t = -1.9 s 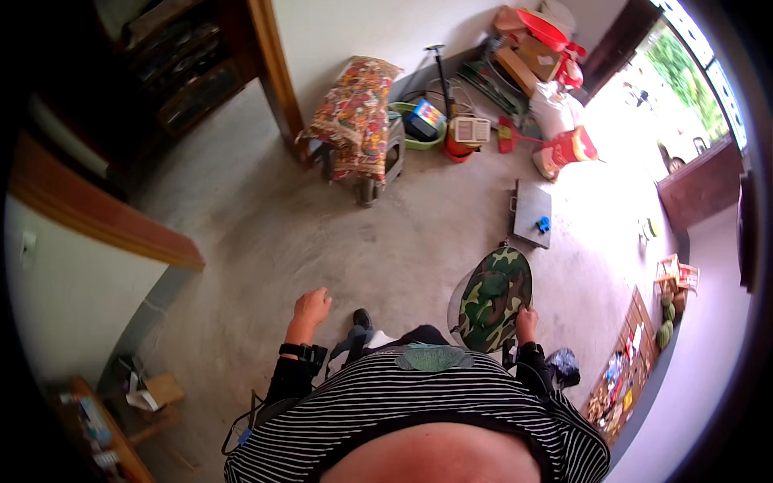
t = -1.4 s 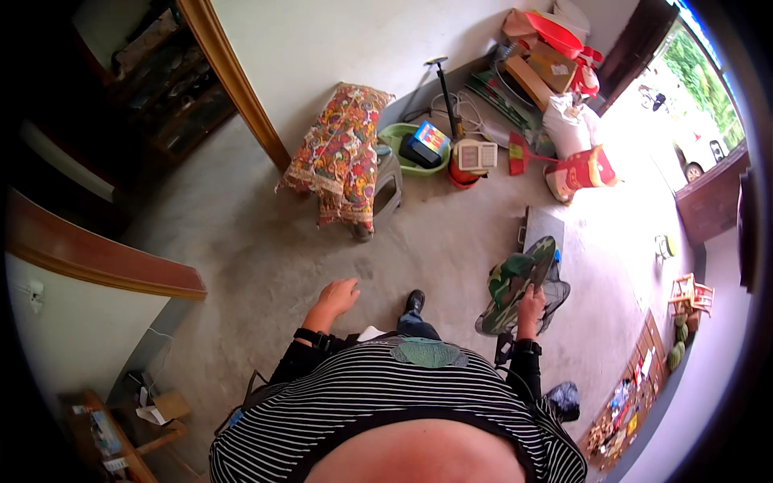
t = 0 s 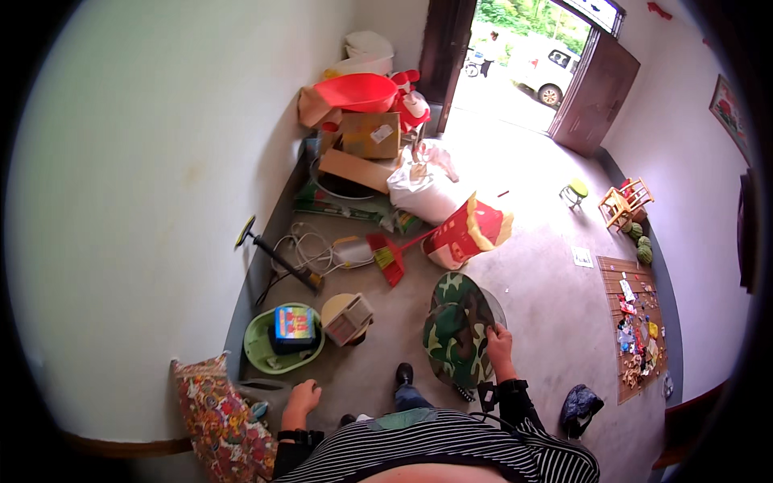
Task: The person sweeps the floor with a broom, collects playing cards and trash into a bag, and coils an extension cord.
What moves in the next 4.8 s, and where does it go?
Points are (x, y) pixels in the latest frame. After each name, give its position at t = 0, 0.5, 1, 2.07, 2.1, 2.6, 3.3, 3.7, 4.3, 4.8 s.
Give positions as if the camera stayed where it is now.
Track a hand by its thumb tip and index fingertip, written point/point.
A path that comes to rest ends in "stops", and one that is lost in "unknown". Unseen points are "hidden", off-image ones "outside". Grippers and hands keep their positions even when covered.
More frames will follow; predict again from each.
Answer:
camouflage hat: (461, 331) (476, 283) (457, 230) hidden hidden hidden hidden hidden hidden (353, 94)
plastic bucket with green label: hidden hidden hidden hidden hidden hidden (402, 225) (397, 226) (353, 206) (362, 155)
clear plastic bowl: hidden hidden hidden hidden hidden hidden (410, 230) (405, 232) (364, 217) (372, 160)
left hand: (319, 389)/(313, 384) (344, 358)/(338, 355) (333, 325)/(329, 325) (348, 288)/(344, 291) (351, 289)/(347, 292) (380, 295)/(379, 297) (379, 290)/(378, 290) (381, 293)/(379, 293) (379, 300)/(377, 301) (381, 299)/(378, 301)
right hand: (487, 328)/(485, 325) (496, 269)/(496, 272) (477, 208)/(473, 209) (382, 134)/(383, 135) (385, 153)/(386, 155) (403, 227)/(398, 222) (409, 229)/(409, 230) (409, 232)/(409, 232) (376, 207)/(372, 205) (377, 170)/(375, 168)

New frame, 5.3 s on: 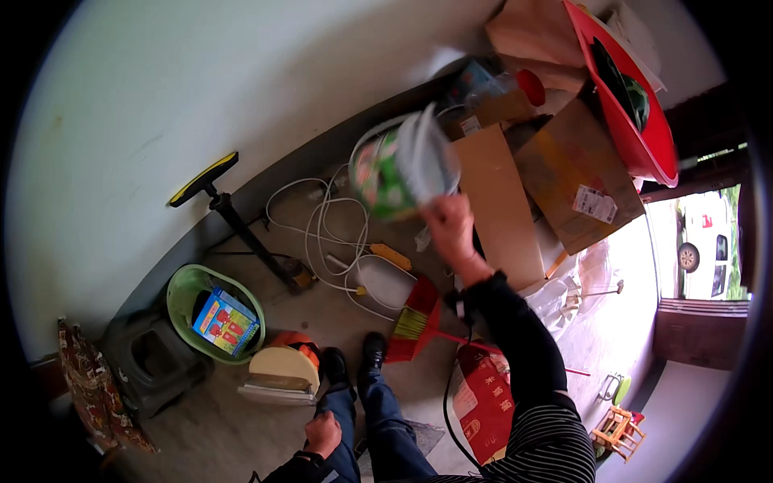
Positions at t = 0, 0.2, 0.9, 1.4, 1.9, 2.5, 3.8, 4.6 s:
plastic bucket with green label: (399, 169) (449, 68) (434, 93) stops
clear plastic bowl: (428, 158) (482, 72) (427, 161) (427, 161) (430, 156) (406, 215) (407, 326) (360, 345)
left hand: (332, 421)/(328, 421) (335, 422)/(331, 422) (335, 423)/(330, 424) (335, 425)/(331, 426) (337, 425)/(333, 427) (336, 423)/(332, 424) (332, 425)/(326, 424) (342, 401)/(339, 403)
right hand: (421, 227)/(427, 222) (453, 116)/(466, 112) (413, 324)/(420, 330) (423, 264)/(419, 266) (445, 179)/(442, 184) (418, 247)/(417, 245) (415, 355)/(420, 358) (381, 381)/(381, 378)

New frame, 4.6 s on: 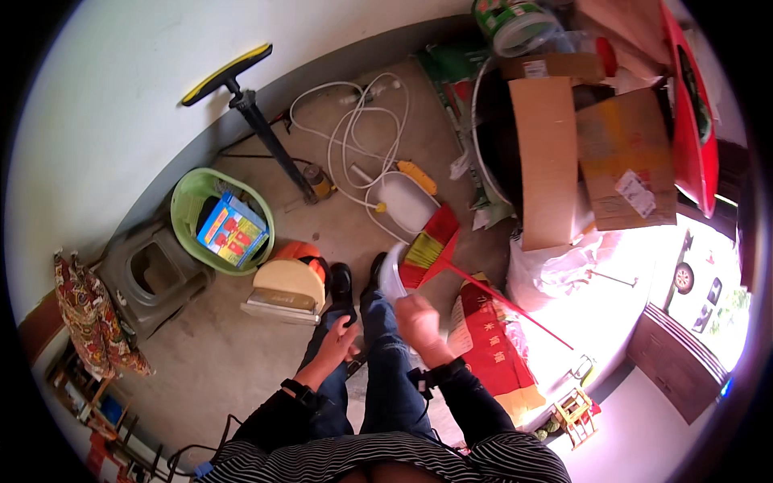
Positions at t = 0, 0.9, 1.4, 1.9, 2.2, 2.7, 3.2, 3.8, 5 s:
plastic bucket with green label: (512, 23) (512, 23) (512, 23) (505, 20) (381, 106) (315, 335) (281, 400) (237, 441) (138, 412)
clear plastic bowl: (394, 274) (329, 332) (325, 350) (350, 332) (338, 330) (303, 366) (265, 429) (229, 465) (132, 420)
left hand: (357, 327)/(352, 328) (340, 342)/(348, 344) (346, 357)/(353, 355) (347, 358)/(352, 356) (337, 354)/(340, 350) (337, 373)/(332, 364) (302, 420)/(307, 416) (265, 456)/(266, 449) (241, 450)/(244, 447)
right hand: (401, 311)/(402, 309) (519, 44)/(516, 38) (517, 50)/(515, 35) (499, 21)/(498, 30) (409, 164)/(415, 163) (353, 378)/(350, 374) (320, 428)/(315, 425) (273, 456)/(265, 453) (147, 415)/(147, 413)

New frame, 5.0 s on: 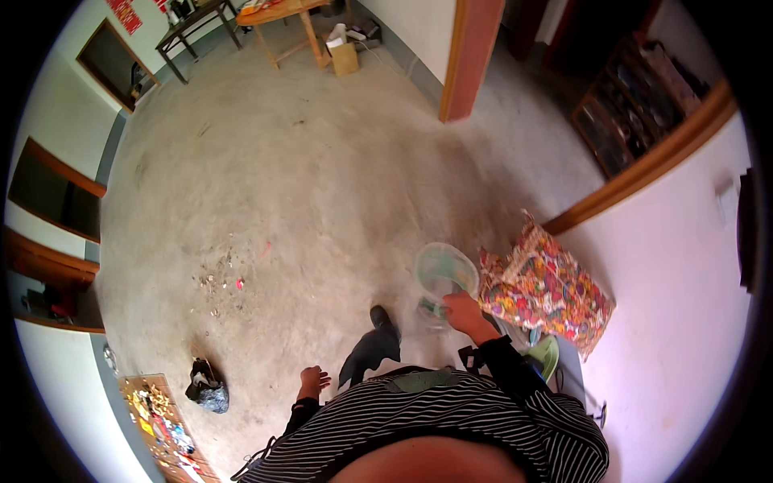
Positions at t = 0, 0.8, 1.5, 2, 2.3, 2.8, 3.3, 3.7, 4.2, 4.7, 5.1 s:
plastic bucket with green label: (443, 278) (408, 136) (346, 62) (348, 34) (343, 32) (350, 41) (345, 45) (340, 46) (340, 50) (342, 54) (338, 57)
clear plastic bowl: (446, 270) (424, 134) (381, 64) (360, 35) (354, 33) (353, 43) (352, 45) (345, 45) (342, 51) (341, 54) (339, 57)
left hand: (320, 365)/(322, 367) (282, 220)/(284, 222) (264, 132)/(268, 134) (288, 61)/(289, 63) (305, 53)/(304, 56) (336, 50)/(333, 54) (331, 48)/(331, 51) (329, 58)/(328, 61) (324, 56)/(321, 59) (321, 55)/(319, 58) (317, 59)/(314, 63)
right hand: (449, 309)/(448, 305) (409, 136)/(414, 133) (356, 54)/(357, 55) (360, 31)/(357, 33) (357, 25)/(353, 28) (356, 36)/(353, 36) (357, 35)/(356, 39) (344, 40)/(348, 41) (340, 47)/(345, 48) (339, 51)/(343, 51) (324, 56)/(328, 58)

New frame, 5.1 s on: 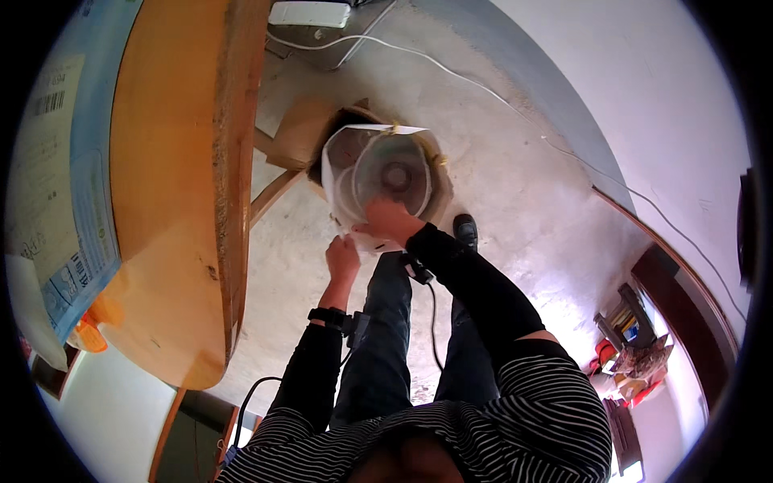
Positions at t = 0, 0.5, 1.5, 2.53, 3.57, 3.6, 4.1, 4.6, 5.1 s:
left hand: (352, 232)/(353, 242) (345, 237)/(340, 236) (515, 343)/(514, 339) (600, 376)/(599, 373) (610, 391)/(609, 390) (609, 391)/(608, 390) (611, 389)/(610, 389) (612, 386)/(611, 385) (617, 386)/(617, 384)
right hand: (370, 223)/(378, 212) (379, 242)/(379, 237) (465, 410)/(459, 409) (489, 432)/(489, 430) (544, 432)/(543, 431) (544, 431)/(544, 431) (562, 421)/(561, 421) (580, 416)/(578, 415) (573, 420)/(571, 419)

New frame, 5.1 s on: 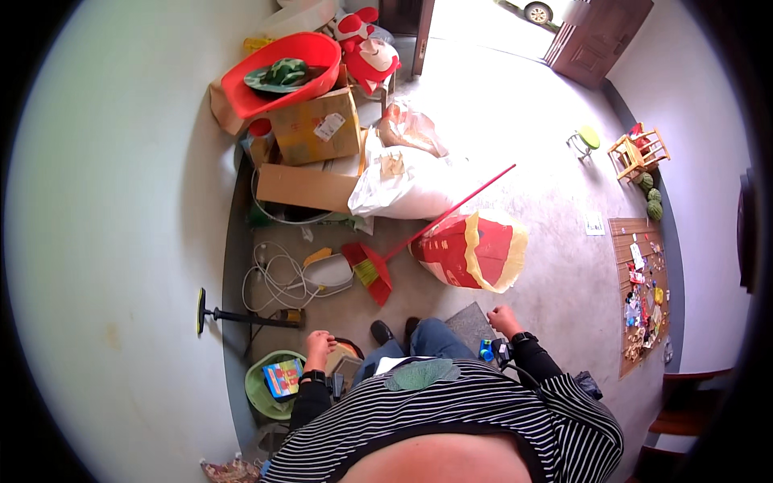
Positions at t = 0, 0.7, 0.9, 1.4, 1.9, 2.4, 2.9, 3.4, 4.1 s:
red broom with red and yellow bristles: (371, 270) (371, 270) (371, 270) (371, 270) (371, 270) (370, 263) (361, 258) (350, 243) (365, 252)
left hand: (326, 334)/(326, 332) (331, 329)/(332, 331) (330, 313)/(331, 313) (360, 323)/(361, 325) (382, 337)/(385, 338) (382, 336)/(386, 338) (379, 326)/(383, 328) (329, 301)/(328, 303) (310, 297)/(308, 293)
right hand: (488, 312)/(490, 317) (465, 232)/(468, 235) (455, 226)/(457, 228) (433, 227)/(435, 229) (455, 220)/(461, 213) (457, 226)/(459, 214) (467, 217)/(465, 215) (483, 219)/(484, 214) (504, 232)/(510, 221)

